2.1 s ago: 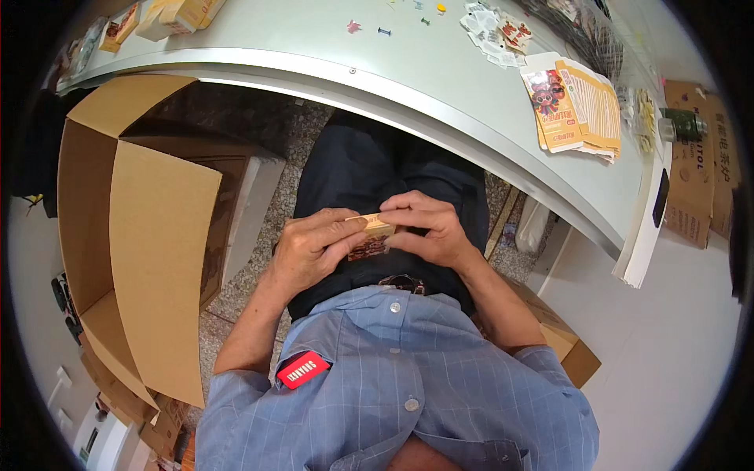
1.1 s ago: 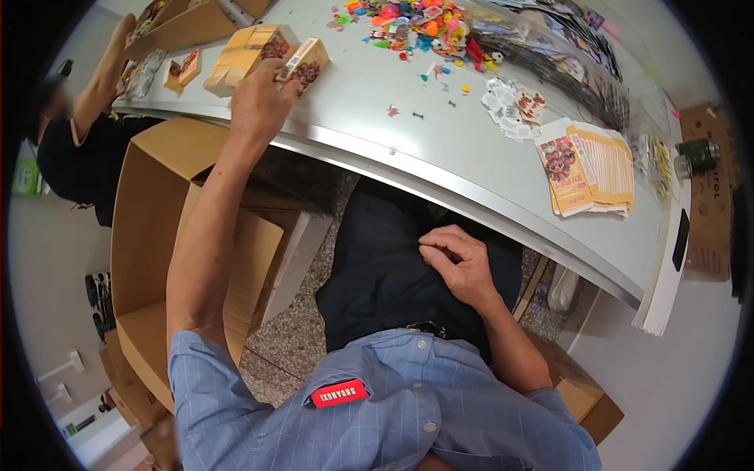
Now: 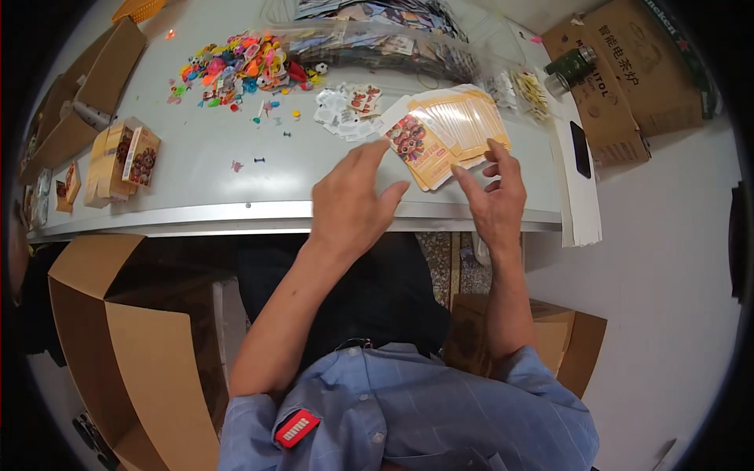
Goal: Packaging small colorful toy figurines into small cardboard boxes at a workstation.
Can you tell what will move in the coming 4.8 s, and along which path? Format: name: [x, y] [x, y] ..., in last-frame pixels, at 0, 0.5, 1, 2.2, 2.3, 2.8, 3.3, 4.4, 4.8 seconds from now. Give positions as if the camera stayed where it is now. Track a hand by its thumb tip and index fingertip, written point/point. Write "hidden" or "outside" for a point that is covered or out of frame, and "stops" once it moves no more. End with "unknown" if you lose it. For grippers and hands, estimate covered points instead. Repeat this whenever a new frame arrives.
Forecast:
small orange printed box: [416, 147] [418, 148] [353, 236] [316, 316] [315, 317] [315, 319] [316, 320] [297, 283] [283, 208]
left hand: [401, 185]/[383, 144] [404, 183]/[379, 137] [380, 268]/[374, 178] [303, 314]/[296, 296] [301, 315]/[293, 296] [302, 315]/[300, 305] [297, 310]/[300, 305] [313, 334]/[307, 325] [291, 234]/[277, 200]
right hand: [457, 173]/[488, 141] [426, 163]/[454, 136] [388, 233]/[381, 225] [325, 300]/[323, 295] [326, 301]/[322, 295] [326, 305]/[317, 297] [322, 299]/[316, 297] [332, 291]/[317, 242] [332, 198]/[316, 166]

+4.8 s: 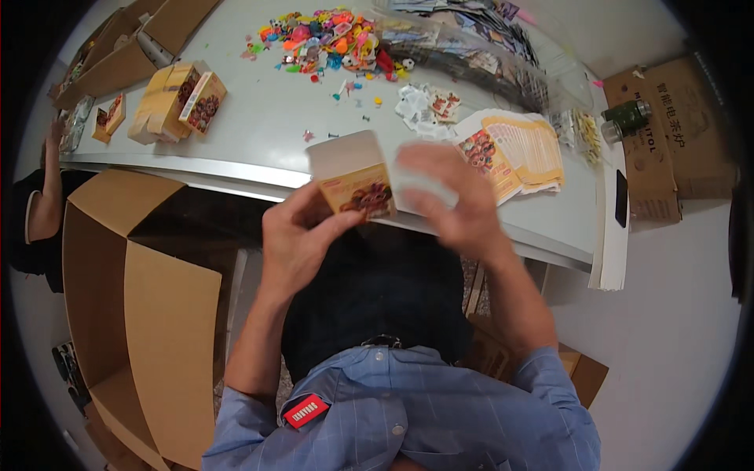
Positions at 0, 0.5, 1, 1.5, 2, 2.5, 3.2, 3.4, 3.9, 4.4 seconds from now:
small orange printed box: [356, 186] [398, 139] [399, 134] [403, 137] [405, 141] [388, 126] stops
gray picture card: hidden hidden outside [427, 94] [417, 110] [390, 105] stops
left hand: [356, 215]/[347, 178] [383, 163]/[375, 132] [384, 162]/[377, 129] [383, 160]/[380, 124] [385, 162]/[386, 131] [375, 146]/[372, 122] stops
right hand: [411, 189]/[407, 154] [437, 12]/outside outside [476, 87]/[460, 74] [442, 92]/[430, 84] [453, 76]/[447, 63] [441, 103]/[441, 97] [450, 100]/[449, 94] [448, 100]/[444, 86] [454, 86]/[444, 69]

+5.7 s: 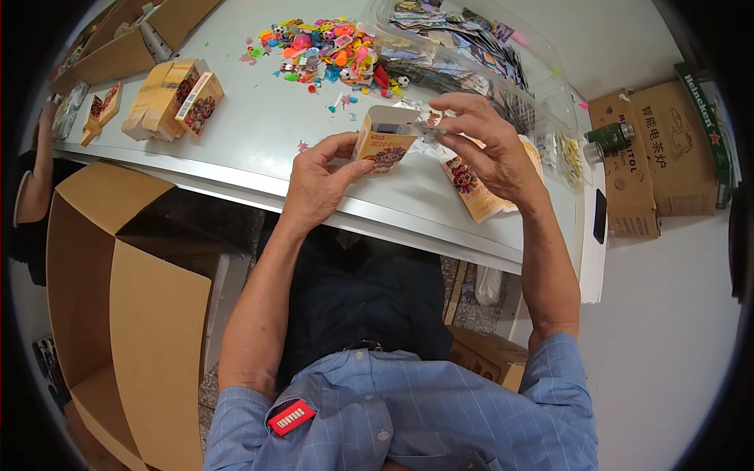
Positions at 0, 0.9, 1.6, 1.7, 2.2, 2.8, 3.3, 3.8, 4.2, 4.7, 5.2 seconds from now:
small orange printed box: [384, 144] [393, 148] [249, 100] [252, 100] [255, 99] [260, 99] [282, 107] [284, 103] [279, 103] [284, 189] [301, 214]
tiny red round toy: [312, 89] [312, 89] [312, 89] [312, 89] [309, 99] [303, 131] [333, 149] [327, 146] [335, 143] hidden hidden
left hand: [370, 162]/[366, 137] [375, 174]/[374, 147] [257, 124]/[243, 113] [258, 125]/[244, 114] [260, 123]/[247, 113] [261, 125]/[246, 112] [280, 131]/[270, 112] [279, 129]/[267, 111] [278, 132]/[264, 114] [289, 219]/[273, 200] [301, 243]/[285, 221]
right hand: [446, 139]/[443, 128] [419, 116]/[404, 101] [344, 92]/[340, 87] [330, 82]/[325, 77] [319, 99]/[314, 95] [312, 131]/[301, 123] [283, 84]/[274, 75] [336, 147]/[336, 140] [346, 146]/[339, 140] [339, 154]/[332, 142] [336, 159]/[334, 148]

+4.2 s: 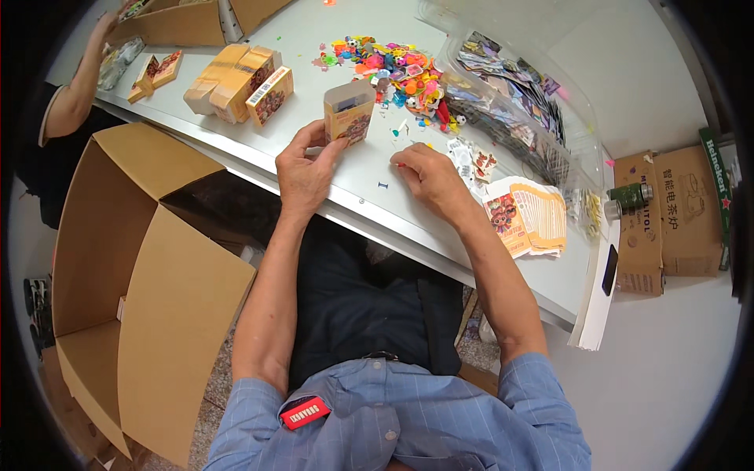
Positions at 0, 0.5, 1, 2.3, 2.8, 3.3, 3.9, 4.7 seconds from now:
small orange printed box: [349, 115] [339, 198] [352, 224] [364, 325] [354, 323] [359, 322] [360, 322] [357, 234]
left hand: [343, 142]/[331, 122] [339, 226]/[326, 205] [347, 251]/[336, 227] [344, 337]/[350, 318] [337, 310]/[341, 302] [349, 322]/[350, 310] [350, 314]/[354, 308] [334, 261]/[330, 248]
right hand: [402, 169]/[396, 163] [406, 178]/[404, 165] [394, 180]/[393, 169] [378, 320]/[367, 312] [369, 318]/[362, 305] [373, 321]/[369, 308] [377, 312]/[370, 305] [402, 247]/[402, 224]

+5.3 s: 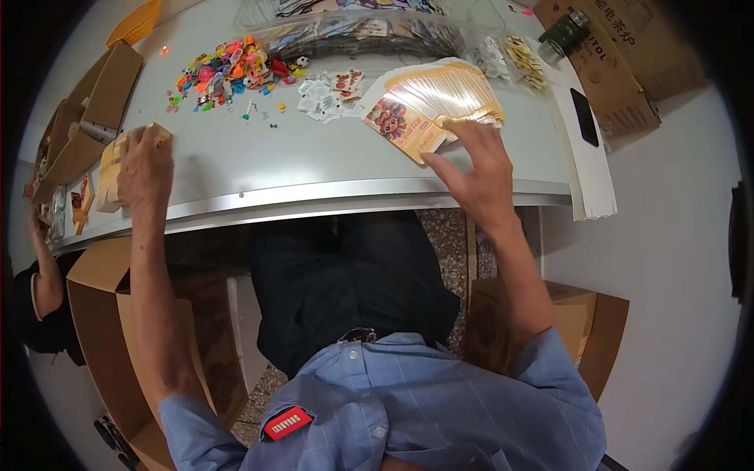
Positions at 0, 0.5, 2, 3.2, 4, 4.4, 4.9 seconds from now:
small orange printed box: [401, 125] [404, 120] [327, 298] [329, 303] [273, 241] [233, 128] [249, 126]
left hand: [161, 140]/[152, 132] [326, 175]/[315, 163] [310, 299]/[303, 275] [317, 301]/[318, 292] [253, 256]/[270, 240] [234, 149]/[214, 128] [251, 150]/[235, 131]
right hand: [433, 157]/[449, 126] [421, 133]/[441, 102] [329, 284]/[331, 276] [340, 291]/[331, 282] [318, 277]/[297, 271] outside [341, 23]/[340, 5]

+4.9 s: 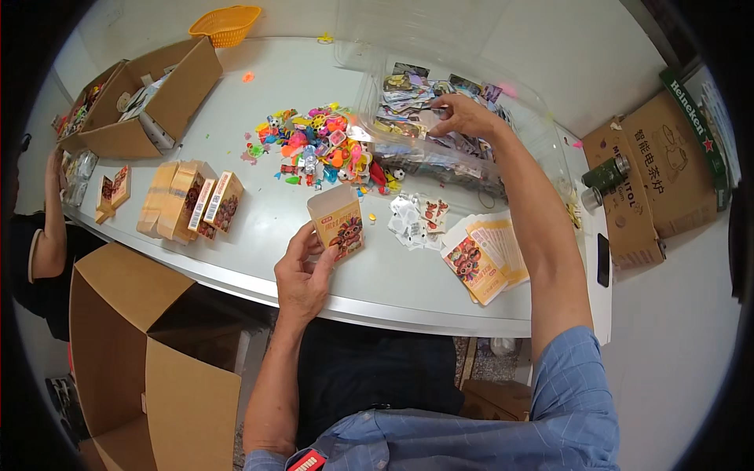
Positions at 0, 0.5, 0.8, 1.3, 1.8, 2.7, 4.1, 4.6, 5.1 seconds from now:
small orange printed box: [338, 226] [346, 223] [355, 227] [359, 232] [360, 235] [350, 223] stops
dark glossy card: [432, 119] [485, 94] [394, 181] [372, 211] [363, 222] hidden hidden hidden hidden
small red and white sticker: hidden hidden hidden hidden hidden hidden [432, 189] [375, 205] hidden
left hand: [333, 250]/[319, 222] [338, 247]/[326, 218] [341, 249]/[332, 216] [342, 252]/[338, 220] [343, 251]/[340, 221] [337, 243]/[331, 216] stops
right hand: [434, 135]/[434, 112] [500, 102]/[499, 108] [429, 164]/[421, 154] [390, 194]/[384, 186] [364, 216]/[348, 203] [442, 212]/[445, 191] [440, 191]/[441, 195] [382, 206]/[384, 198] [420, 218]/[426, 199]

